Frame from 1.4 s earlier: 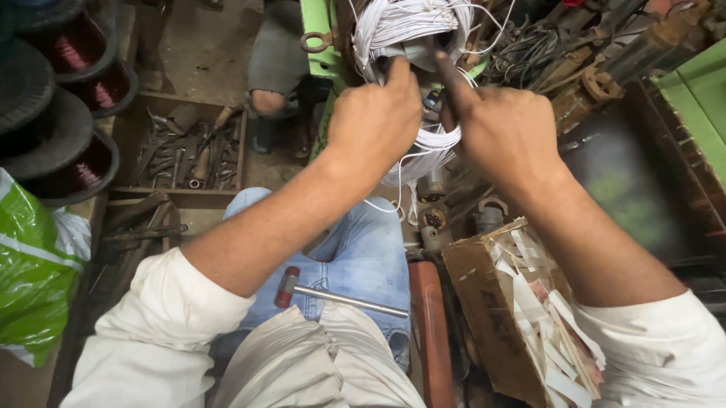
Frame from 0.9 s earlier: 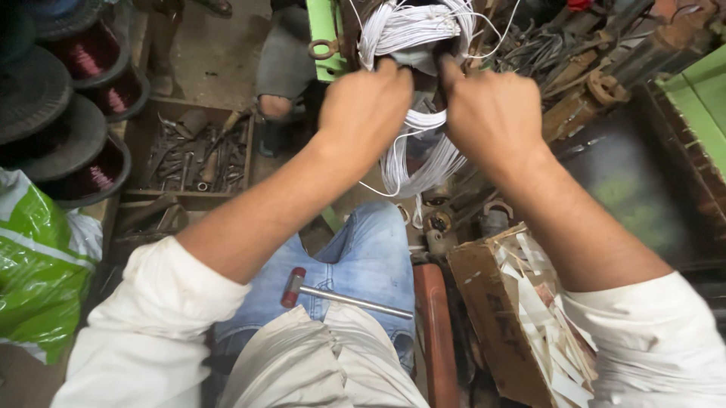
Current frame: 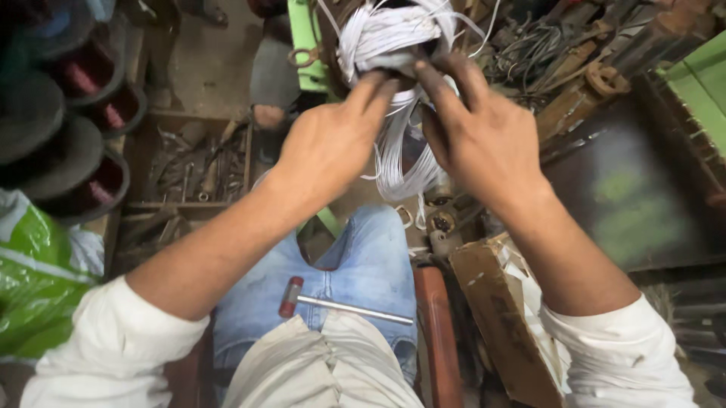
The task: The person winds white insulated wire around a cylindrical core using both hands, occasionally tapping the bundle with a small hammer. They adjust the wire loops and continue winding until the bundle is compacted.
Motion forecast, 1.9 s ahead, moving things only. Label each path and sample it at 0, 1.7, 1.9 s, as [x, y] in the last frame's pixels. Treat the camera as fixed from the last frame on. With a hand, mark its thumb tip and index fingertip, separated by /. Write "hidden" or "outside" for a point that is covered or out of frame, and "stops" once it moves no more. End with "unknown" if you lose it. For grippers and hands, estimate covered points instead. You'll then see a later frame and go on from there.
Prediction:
right hand: [424, 120]/[423, 71] [391, 121]/[384, 85] [415, 113]/[424, 73]

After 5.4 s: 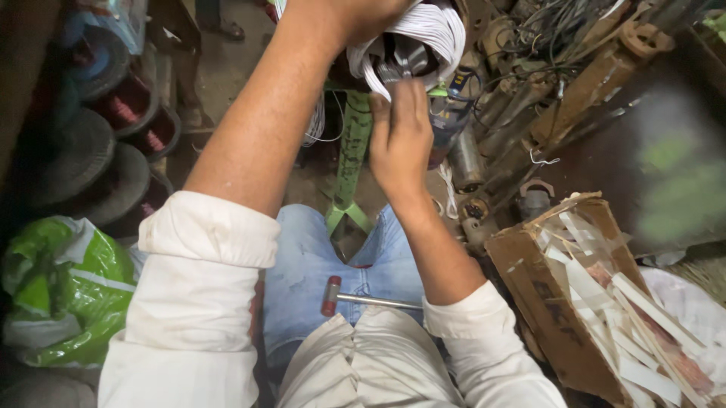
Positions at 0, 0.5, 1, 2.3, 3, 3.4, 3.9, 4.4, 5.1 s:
cylindrical motor stator with white windings: [403, 40] [404, 36] [429, 38] [429, 38] [414, 30] [399, 31] [359, 33] [368, 18] [384, 42]
right hand: [377, 95]/[390, 85] [414, 99]/[411, 76] [401, 104]/[400, 74] [383, 85]/[394, 77] [386, 85]/[393, 75] [386, 89]/[392, 74] [406, 165]/[424, 123] [499, 88]/[509, 57] [391, 142]/[396, 80]

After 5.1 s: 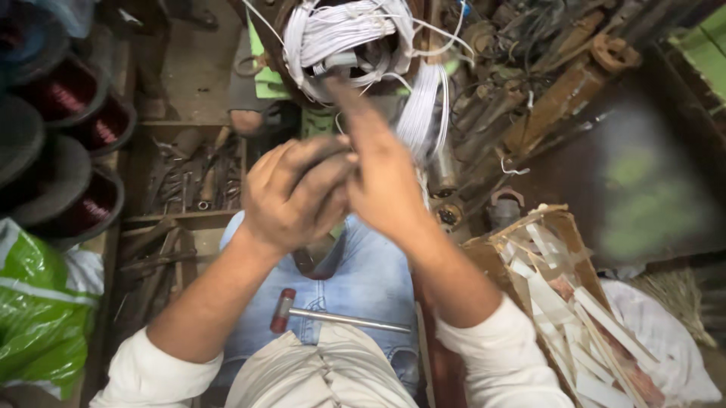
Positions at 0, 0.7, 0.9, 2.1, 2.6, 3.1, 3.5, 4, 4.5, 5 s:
short wooden stick: hidden hidden hidden hidden hidden outside [293, 230] [404, 178] [336, 96] [327, 89]
left hand: [341, 175]/[345, 154] [347, 108]/[352, 83] [346, 113]/[353, 91] unknown
right hand: [342, 151]/[343, 84] [374, 101]/[360, 75] [373, 105]/[361, 85] [415, 259]/[414, 255] [425, 265]/[426, 262] [388, 274]/[389, 258] [348, 262]/[350, 239] [449, 224]/[470, 227] [367, 132]/[372, 130] [326, 97]/[329, 85]

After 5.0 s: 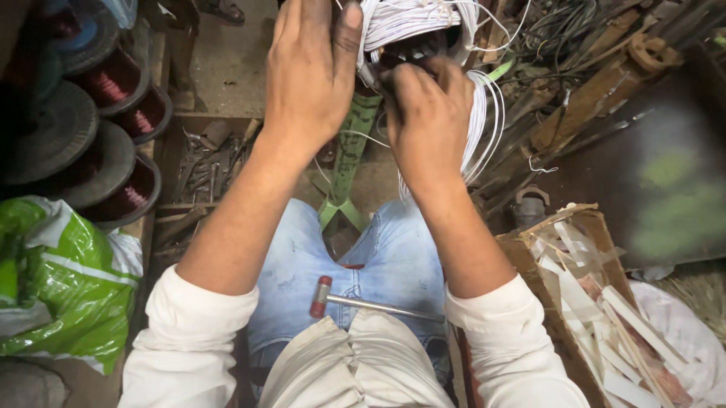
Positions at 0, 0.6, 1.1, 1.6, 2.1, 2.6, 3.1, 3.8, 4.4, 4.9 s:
cylindrical motor stator with white windings: [414, 32] [408, 32] [408, 32] [408, 32] [408, 32] [413, 32] [415, 37] [424, 29] [381, 62] [344, 67]
small red-headed hammer: [371, 306] [361, 303] [413, 310] [452, 253] [432, 218] [425, 217] [420, 219] [417, 157] [344, 303] [315, 316]
left hand: [354, 14]/outside [406, 162]/[413, 134] [432, 224]/[442, 226] [466, 175]/[480, 177] [387, 113]/outside [393, 109]/outside [389, 108]/[315, 2] [387, 85]/outside [348, 88]/[288, 22] [301, 103]/[243, 44]
right hand: [383, 87]/[389, 74] [363, 315]/[365, 305] [412, 296]/[408, 289] [432, 314]/[473, 272] [439, 275]/[458, 245] [428, 279]/[447, 248] [425, 285]/[436, 240] [421, 227]/[434, 184] [395, 317]/[377, 298] [364, 324]/[358, 309]

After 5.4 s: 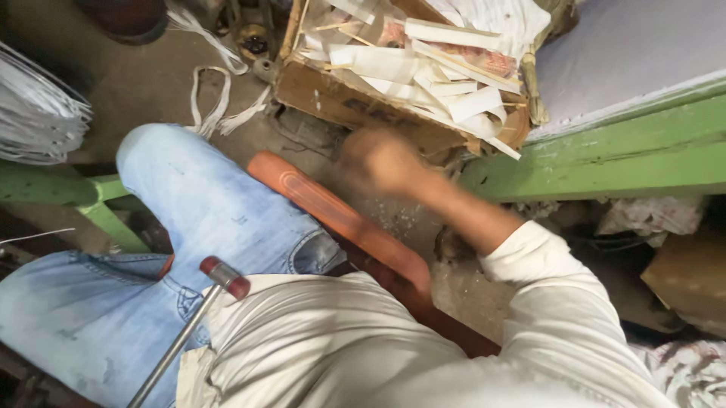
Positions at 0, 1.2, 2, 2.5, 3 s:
thin wooden stick: hidden hidden [451, 1] [362, 77] [304, 113]
long thin wooden stick: hidden hidden hidden [460, 26] [407, 44]
left hand: [69, 339]/outside [89, 369]/[66, 365] [89, 367]/[55, 365] [233, 232]/[204, 197] [223, 200]/[219, 186]
right hand: [350, 169]/[345, 159] [406, 57]/[413, 49] outside [475, 9]/[478, 14] [435, 34]/[427, 36]

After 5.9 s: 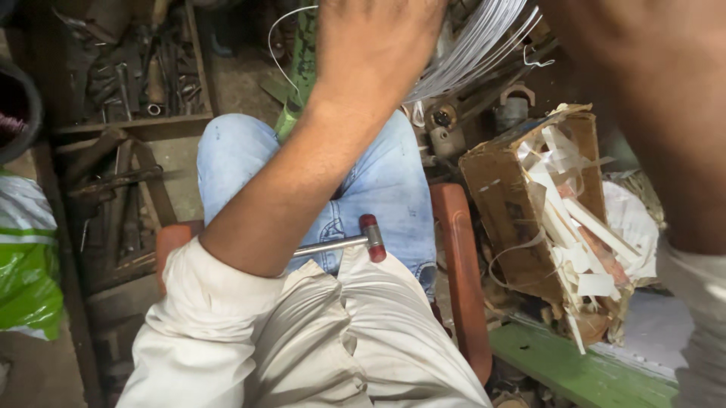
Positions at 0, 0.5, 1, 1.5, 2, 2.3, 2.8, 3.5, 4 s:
loose coil of white wire: [476, 48] [476, 48] [476, 48] [476, 48] [476, 48] [476, 48] [476, 48] outside outside

